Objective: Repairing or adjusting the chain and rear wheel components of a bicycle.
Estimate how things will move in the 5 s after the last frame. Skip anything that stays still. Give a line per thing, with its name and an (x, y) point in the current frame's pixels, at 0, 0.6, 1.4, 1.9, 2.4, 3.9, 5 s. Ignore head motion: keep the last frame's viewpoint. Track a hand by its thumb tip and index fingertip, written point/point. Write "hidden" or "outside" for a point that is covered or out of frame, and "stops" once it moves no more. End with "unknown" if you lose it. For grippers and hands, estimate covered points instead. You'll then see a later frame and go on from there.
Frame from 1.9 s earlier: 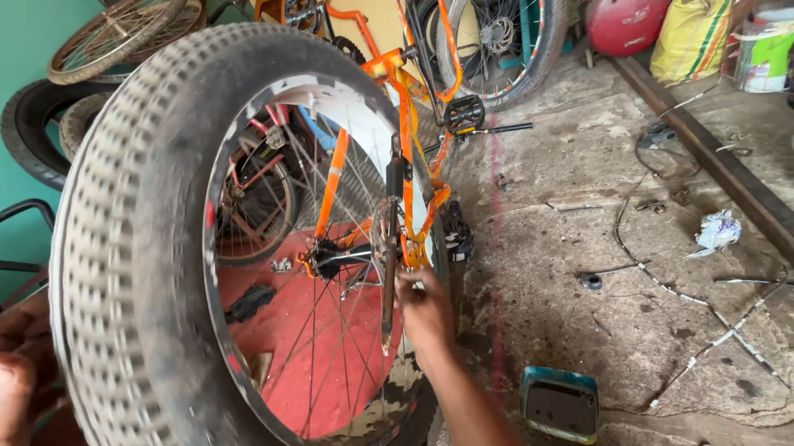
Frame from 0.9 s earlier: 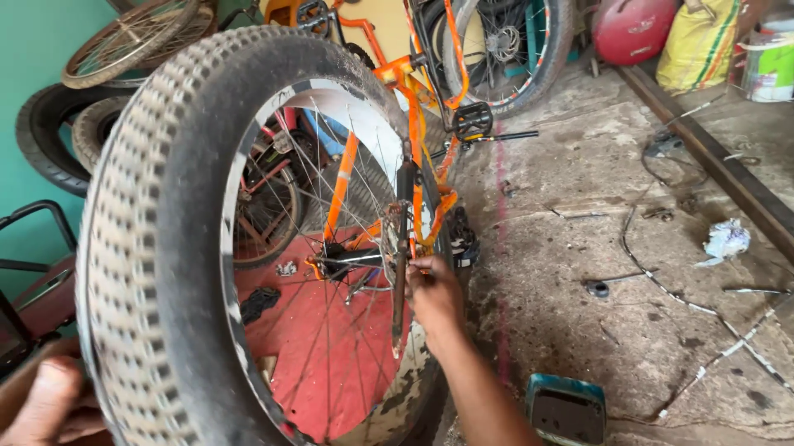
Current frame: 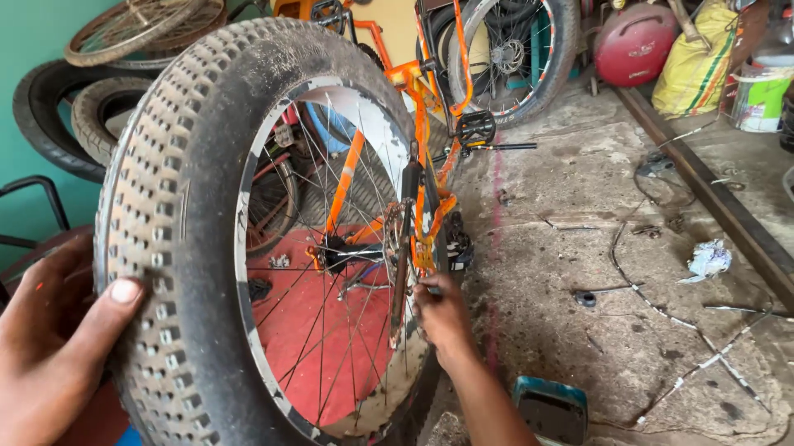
fat-tire rear bicycle wheel: (304, 248) (287, 266) (272, 283) (295, 244) (348, 242) (479, 308) (479, 308)
teal rectangular tin of dark fluid: (550, 411) (550, 411) (561, 429) hidden hidden outside (165, 13)
grimy toothbrush: (422, 287) (591, 370) (613, 404) hidden hidden outside (194, 48)
left hand: (131, 285)/(101, 244) (65, 268)/(53, 237) (82, 312)/(69, 255) (55, 219)/(45, 187) (267, 180)/(227, 141) outside (222, 91)/(259, 106)
right hand: (420, 288)/(420, 286) (562, 407)/(568, 398) (597, 431)/(627, 424) unknown

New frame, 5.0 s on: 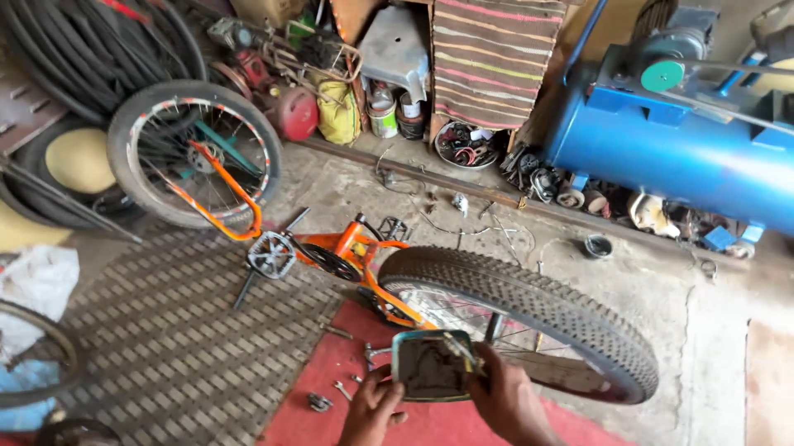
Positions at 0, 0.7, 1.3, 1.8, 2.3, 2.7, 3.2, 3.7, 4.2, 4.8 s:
teal rectangular tin of dark fluid: (433, 365) (425, 382) (423, 391) hidden hidden hidden hidden hidden hidden hidden
grimy toothbrush: (463, 353) (450, 378) hidden hidden (503, 327) (497, 305) (503, 304) (494, 304) (499, 306) (505, 309)
left hand: (400, 387)/(395, 368) (407, 390)/(403, 382) (405, 395)/(401, 384) (386, 325)/(377, 327) (468, 319)/(457, 300) (471, 323)/(457, 305) (467, 323)/(450, 301) (468, 323)/(456, 305) stops
right hand: (472, 376)/(481, 346) (459, 382)/(451, 374) (451, 390)/(450, 379) (478, 390)/(473, 380) (516, 335)/(511, 327) (517, 312)/(509, 306) (515, 313)/(506, 304) (510, 313)/(500, 304) (517, 310)/(520, 303) (511, 315)/(501, 309)

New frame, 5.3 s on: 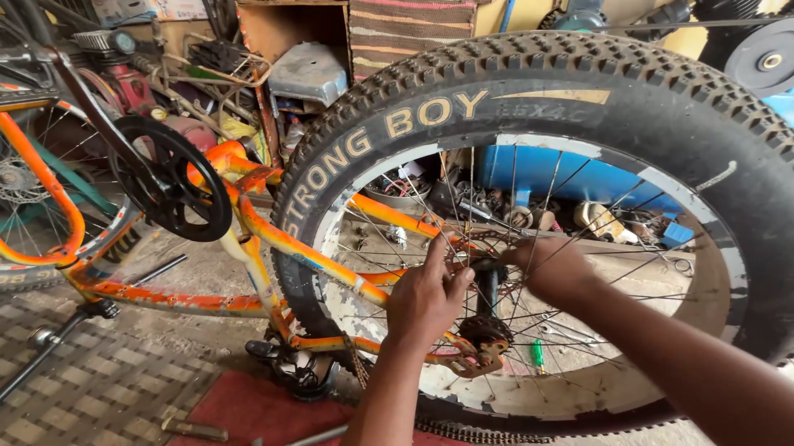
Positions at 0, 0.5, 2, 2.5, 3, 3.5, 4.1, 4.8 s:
fat-tire rear bicycle wheel: (515, 260) (517, 261) (527, 264) (527, 264) (527, 264) (527, 264) (534, 267) (534, 269)
grimy toothbrush: (499, 258) (498, 257) (605, 340) (528, 287) (541, 284) (530, 282) (570, 311) (563, 277)
left hand: (469, 273)/(446, 233) (460, 273)/(407, 215) (436, 256)/(419, 238) (435, 271)/(424, 278) (438, 268)/(426, 274) (432, 274)/(415, 287) (423, 299)/(402, 253) (437, 296)/(418, 247)
right hand: (525, 261)/(504, 261) (537, 261)/(517, 260) (631, 349)/(614, 341) (542, 304)/(523, 294) (564, 295)/(538, 283) (555, 292)/(533, 287) (612, 327)/(583, 299) (611, 290)/(577, 266)

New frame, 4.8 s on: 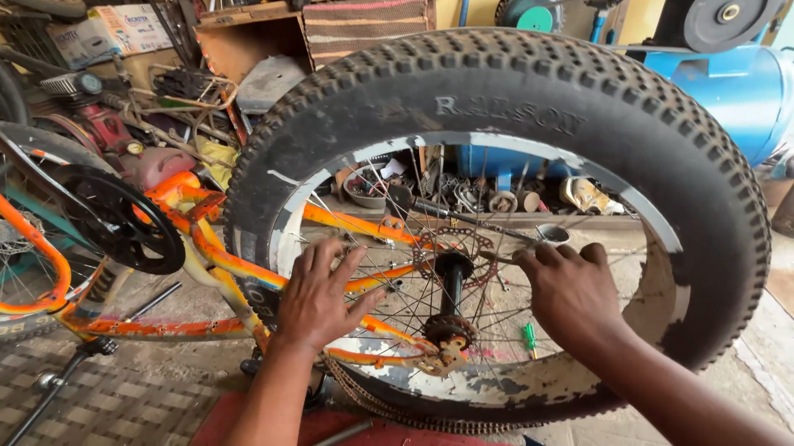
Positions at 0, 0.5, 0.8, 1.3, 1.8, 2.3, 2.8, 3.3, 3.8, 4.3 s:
grimy toothbrush: (506, 259) (552, 308) (538, 342) (525, 299) (531, 285) (488, 272) (478, 271) (494, 268) (482, 254) (505, 285)
left hand: (379, 294)/(357, 246) (375, 287)/(349, 267) (379, 289)/(357, 241) (377, 289)/(350, 243) (374, 286)/(345, 250) (369, 282)/(341, 255) (370, 277)/(342, 288) (370, 282)/(347, 264) (372, 284)/(351, 280) (367, 282)/(348, 277)
right hand: (552, 266)/(521, 245) (573, 320)/(571, 314) (564, 351)/(560, 338) (554, 315)/(551, 303) (540, 301)/(537, 290) (499, 279)/(489, 270) (493, 275)/(493, 271) (505, 271)/(499, 266) (497, 270)/(493, 262) (540, 297)/(529, 285)

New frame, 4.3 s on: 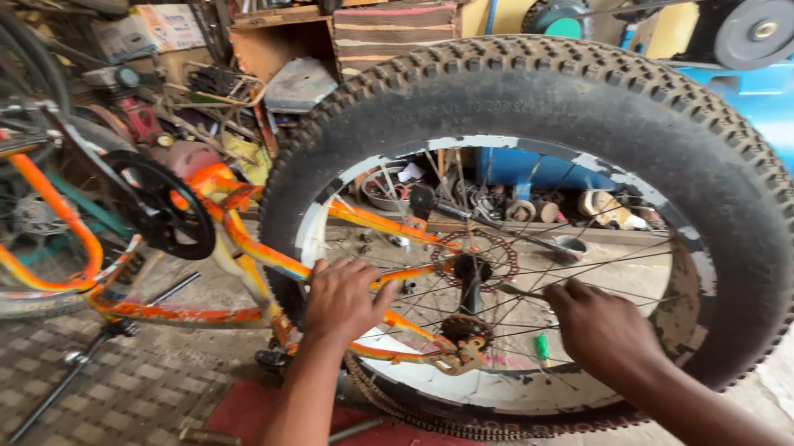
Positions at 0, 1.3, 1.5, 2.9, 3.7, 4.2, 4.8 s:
fat-tire rear bicycle wheel: (502, 254) (502, 266) (505, 270) (492, 267) stops
grimy toothbrush: (527, 294) (520, 202) (524, 218) (432, 307) outside outside outside
left hand: (394, 281)/(375, 275) (357, 318)/(340, 269) (355, 312)/(338, 272) (404, 298)/(396, 285) (315, 352)/(306, 347) (288, 378)/(278, 367) (259, 332)/(262, 323)
right hand: (562, 308)/(552, 295) (542, 199)/(549, 187) (544, 228)/(548, 213) (455, 308)/(446, 285) outside outside (352, 406)/(351, 379)

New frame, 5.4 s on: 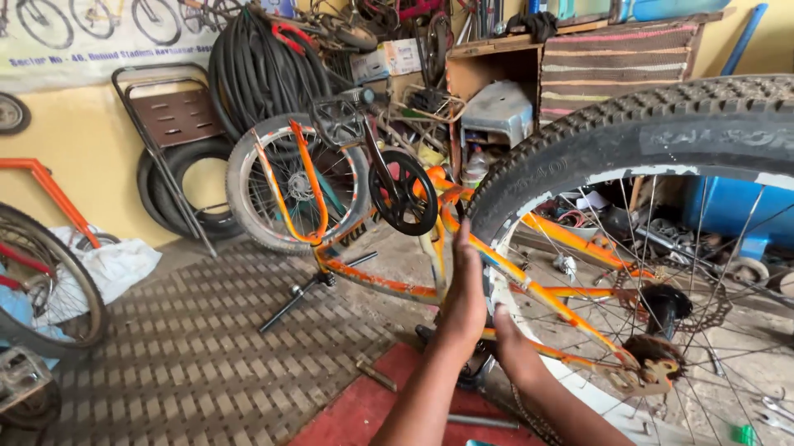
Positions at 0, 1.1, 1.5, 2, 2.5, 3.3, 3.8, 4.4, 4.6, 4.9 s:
grimy toothbrush: outside outside outside outside (462, 439) (515, 339) (536, 280) (501, 252) (473, 227) (448, 209)
left hand: (456, 258)/(466, 243) (422, 320)/(398, 291) (465, 310)/(451, 284) (422, 292)/(403, 284) (425, 289)/(409, 284) (455, 259)/(470, 266) (463, 253)/(499, 264) (464, 253)/(505, 263) (454, 249)/(496, 255) (422, 245)/(468, 239)

